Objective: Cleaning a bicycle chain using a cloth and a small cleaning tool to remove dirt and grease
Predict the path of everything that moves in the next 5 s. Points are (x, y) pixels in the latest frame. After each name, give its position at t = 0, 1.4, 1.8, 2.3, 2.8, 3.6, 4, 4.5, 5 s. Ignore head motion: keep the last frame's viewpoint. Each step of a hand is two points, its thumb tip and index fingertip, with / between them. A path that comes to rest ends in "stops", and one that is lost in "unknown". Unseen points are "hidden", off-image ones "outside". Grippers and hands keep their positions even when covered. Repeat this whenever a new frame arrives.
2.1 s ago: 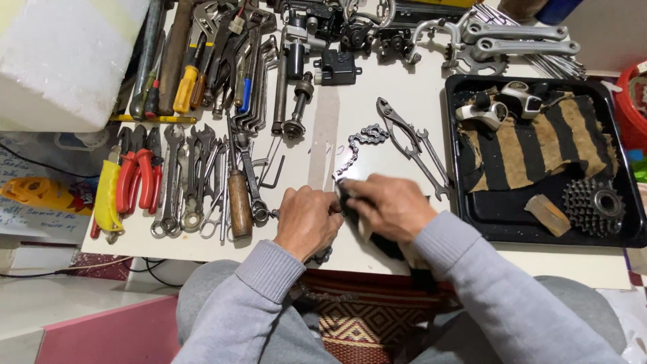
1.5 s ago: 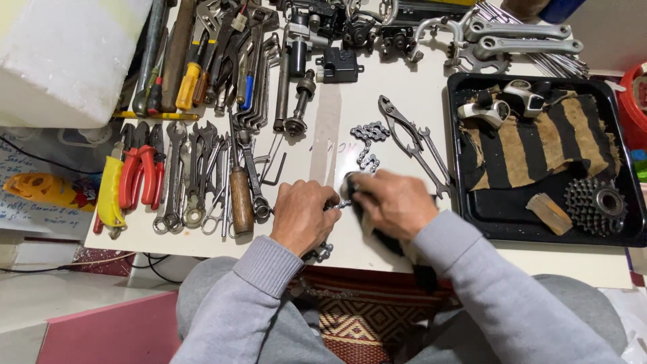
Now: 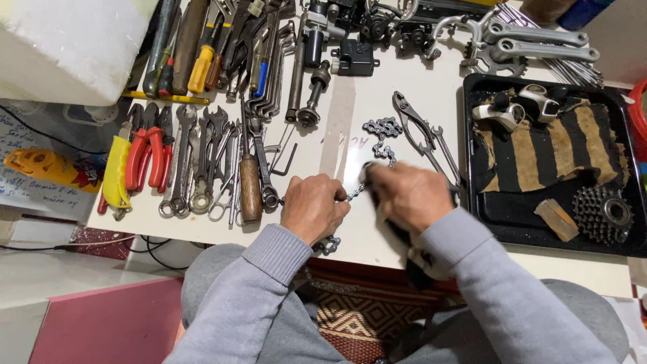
silver bicycle chain: (355, 193) (347, 194) (381, 171) (346, 195) (350, 193) (380, 174) (359, 187) (344, 192) (349, 193)
black and beige wiping cloth: (399, 236) (390, 238) (383, 245) (391, 238) (391, 238) (381, 247) (410, 226) (388, 239) (387, 239)
right hand: (379, 190)/(378, 180) (366, 195)/(362, 184) (357, 202)/(348, 189) (365, 196)/(363, 184) (371, 195)/(368, 186) (357, 205)/(349, 193) (392, 177)/(394, 162) (367, 201)/(362, 182) (369, 196)/(365, 182)

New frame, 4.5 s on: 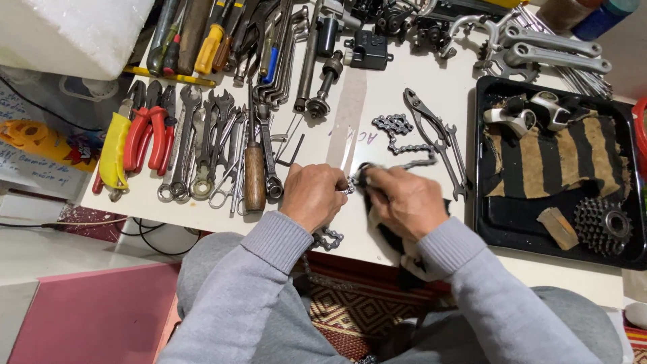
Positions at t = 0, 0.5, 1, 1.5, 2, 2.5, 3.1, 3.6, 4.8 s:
silver bicycle chain: (351, 187) (356, 189) (361, 185) (356, 187) (355, 174) (354, 174) (353, 175) (354, 175) (365, 171)
black and beige wiping cloth: (391, 238) (391, 237) (403, 232) (408, 230) (406, 229) (406, 227) (405, 228) (404, 228) (414, 225)
left hand: (344, 199)/(343, 191) (348, 199)/(347, 190) (349, 199)/(346, 188) (321, 248)/(324, 211) (327, 199)/(331, 189) (316, 244)/(314, 244) (306, 250)/(305, 248) (301, 232)/(311, 238) (340, 175)/(335, 164)
right hand: (373, 198)/(369, 178) (375, 193)/(373, 179) (388, 184)/(389, 167) (392, 178)/(395, 162) (392, 176)/(394, 161) (390, 178)/(393, 162) (390, 179)/(392, 162) (390, 179)/(393, 164) (401, 175)/(402, 161)

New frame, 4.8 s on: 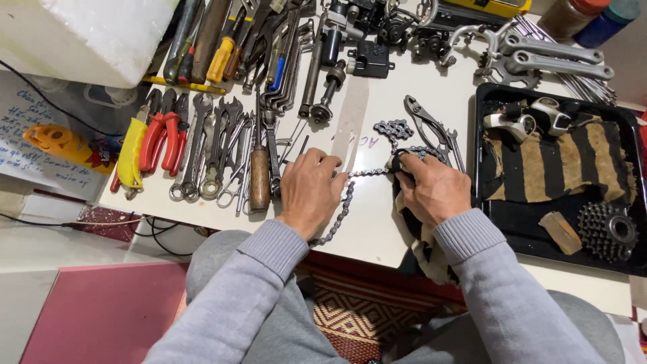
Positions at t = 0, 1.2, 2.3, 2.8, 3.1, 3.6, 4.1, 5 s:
silver bicycle chain: (366, 173) (354, 178) (354, 179) (355, 174) (362, 173) (359, 175) (401, 161) (402, 161)
black and beige wiping cloth: (413, 225) (390, 233) (392, 229) (393, 229) (404, 225) (398, 229) (391, 235) (390, 233)
left hand: (342, 177)/(337, 166) (348, 183)/(349, 179) stops
right hand: (401, 177)/(402, 163) (376, 189)/(367, 173) (378, 185)/(373, 173) (382, 185)/(377, 172) (394, 177)/(389, 163) (382, 182)/(379, 170) (376, 193)/(364, 174) (370, 188)/(364, 173)

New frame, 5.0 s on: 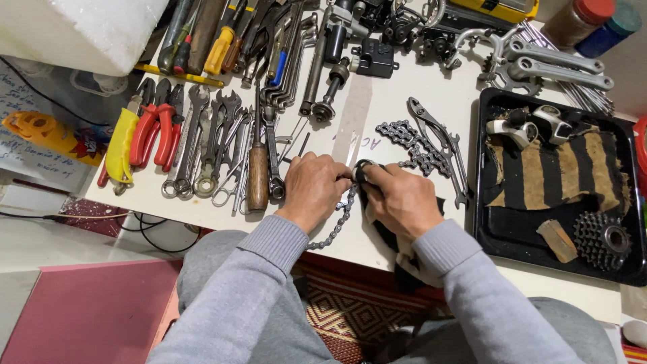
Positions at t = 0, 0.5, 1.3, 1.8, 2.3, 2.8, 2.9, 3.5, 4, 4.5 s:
silver bicycle chain: (404, 164) (360, 178) (363, 177) (363, 175) (363, 178) (364, 178) (356, 181) (358, 180) (366, 177) (365, 180)
black and beige wiping cloth: (390, 237) (392, 230) (404, 227) (407, 227) (406, 228) (407, 229) (396, 234) (398, 230) (407, 224) (405, 229)
right hand: (371, 190)/(365, 174) (379, 175)/(388, 175) (391, 179)/(391, 165) (398, 181)/(398, 166) (397, 179)/(395, 168) (396, 173)/(395, 169) (377, 185)/(373, 177) (382, 182)/(381, 173) (404, 176)/(406, 165) (393, 180)/(392, 171)

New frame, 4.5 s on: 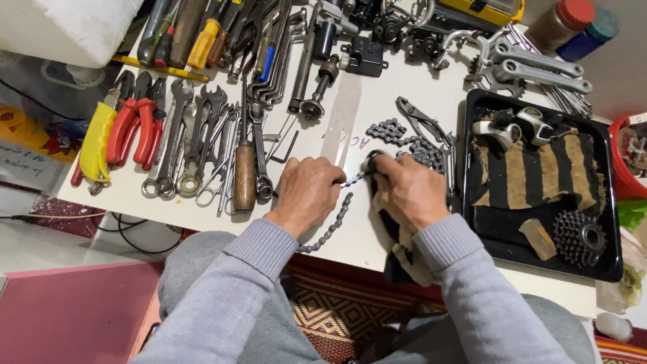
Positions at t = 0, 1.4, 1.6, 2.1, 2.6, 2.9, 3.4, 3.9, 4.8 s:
silver bicycle chain: (355, 179) (387, 158) (354, 179) (352, 179) (349, 176) (380, 150) (382, 148) stops
black and beige wiping cloth: (394, 229) (377, 237) (394, 229) (393, 228) (390, 229) (377, 238) (383, 234) (381, 240) (381, 241)
right hand: (383, 179)/(382, 170) (361, 191)/(355, 181) (379, 177)/(381, 164) (384, 178)/(383, 166) (378, 175)/(376, 165) (357, 183)/(346, 181) (370, 178)/(358, 171) (359, 184)/(348, 180) (365, 186)/(350, 180)

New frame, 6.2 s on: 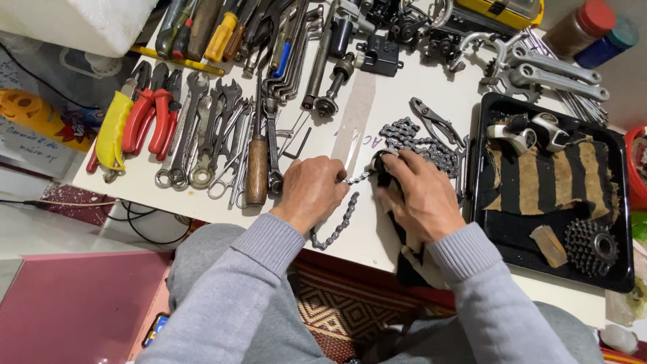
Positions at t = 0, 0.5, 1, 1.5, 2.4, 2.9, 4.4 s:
silver bicycle chain: (359, 179) (368, 174) (357, 181) (357, 183) (354, 185) (347, 193) (377, 169)
black and beige wiping cloth: (399, 226) (403, 192) (385, 201) (386, 203) (382, 207) (372, 217) (410, 231)
left hand: (342, 186)/(342, 184) (336, 191)/(339, 185) (335, 191)/(339, 188) (332, 196)/(333, 191) (332, 199)/(333, 196) (330, 198)/(332, 196) (335, 174)/(334, 169)
right hand: (383, 192)/(383, 158) (410, 162)/(430, 128) (396, 180)/(388, 157) (394, 176)/(391, 152) (391, 184)/(381, 157) (376, 196)/(369, 169) (413, 181)/(421, 163)

